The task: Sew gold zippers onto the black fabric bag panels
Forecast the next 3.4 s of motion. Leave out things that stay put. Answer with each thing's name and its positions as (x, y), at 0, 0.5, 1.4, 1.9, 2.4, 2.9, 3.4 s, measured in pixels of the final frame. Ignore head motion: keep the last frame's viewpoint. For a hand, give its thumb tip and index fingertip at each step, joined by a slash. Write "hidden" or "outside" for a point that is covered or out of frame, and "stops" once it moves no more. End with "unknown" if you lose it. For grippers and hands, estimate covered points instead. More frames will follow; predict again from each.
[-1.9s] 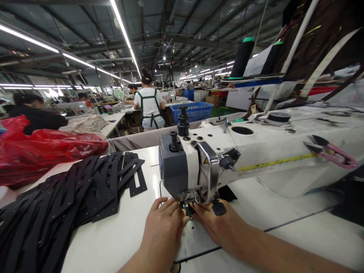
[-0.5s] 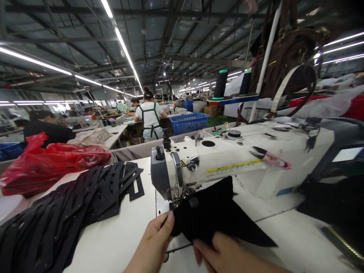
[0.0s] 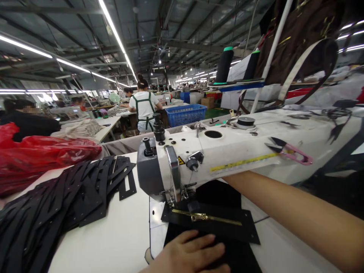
black fabric panel with gold zipper and trim: (209, 229) (212, 243) (215, 239) (212, 233) (208, 229) (210, 230) (219, 234)
left hand: outside/(227, 270) (169, 233)/(174, 223) (166, 226)/(175, 220) (165, 217)/(174, 215) (164, 215)/(172, 217) (165, 214)/(171, 217) (159, 232)/(169, 215)

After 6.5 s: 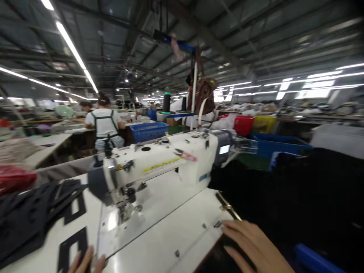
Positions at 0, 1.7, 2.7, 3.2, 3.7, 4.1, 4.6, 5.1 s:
black fabric panel with gold zipper: hidden (178, 255) (168, 269) outside outside (166, 271) (164, 268) (162, 270)
right hand: (236, 232)/(227, 217) outside (182, 220)/(186, 216) (163, 214)/(168, 217) (164, 207)/(168, 201) (171, 216)/(167, 199) (154, 247)/(154, 218) (141, 258)/(135, 232)

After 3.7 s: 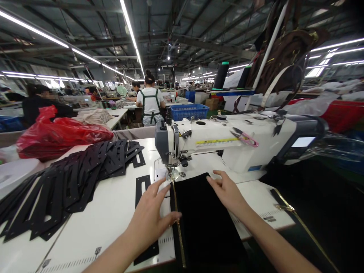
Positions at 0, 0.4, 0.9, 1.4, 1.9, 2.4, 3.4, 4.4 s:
black fabric panel with gold zipper: (204, 224) (206, 223) (205, 220) (203, 220) (199, 216) (199, 210) (194, 205) (197, 200)
black slotted zipper trim strip: (144, 212) (144, 212) (144, 212) (144, 212) (146, 220) (145, 215) (174, 207) (176, 198)
left hand: (177, 213)/(173, 187) (190, 253)/(181, 191) (189, 243)/(179, 187) (180, 271)/(184, 243) (136, 262)/(149, 223) (132, 228)/(148, 211) (165, 203)/(172, 198) (162, 208)/(171, 195)
right hand: (208, 177)/(211, 174) (212, 187)/(209, 173) (195, 203)/(195, 183) (185, 205)/(180, 187) (179, 218)/(171, 202) (184, 221)/(169, 218) (186, 201)/(174, 187) (177, 200)/(171, 182)

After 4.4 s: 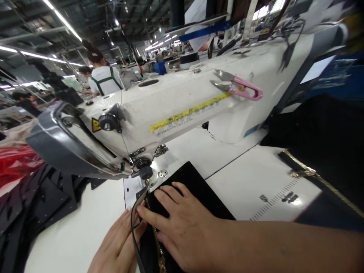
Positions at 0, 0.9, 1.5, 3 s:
black fabric panel with gold zipper: (188, 212) (180, 200) (179, 193) (176, 194)
black slotted zipper trim strip: (149, 239) (149, 218) (148, 210) (146, 212)
left hand: (138, 250)/(146, 223) (135, 211)/(148, 196) (139, 212)/(148, 195) (140, 209)/(149, 194)
right hand: (154, 238)/(139, 208) (168, 207)/(143, 194) (173, 205)/(146, 189) (171, 205)/(144, 190)

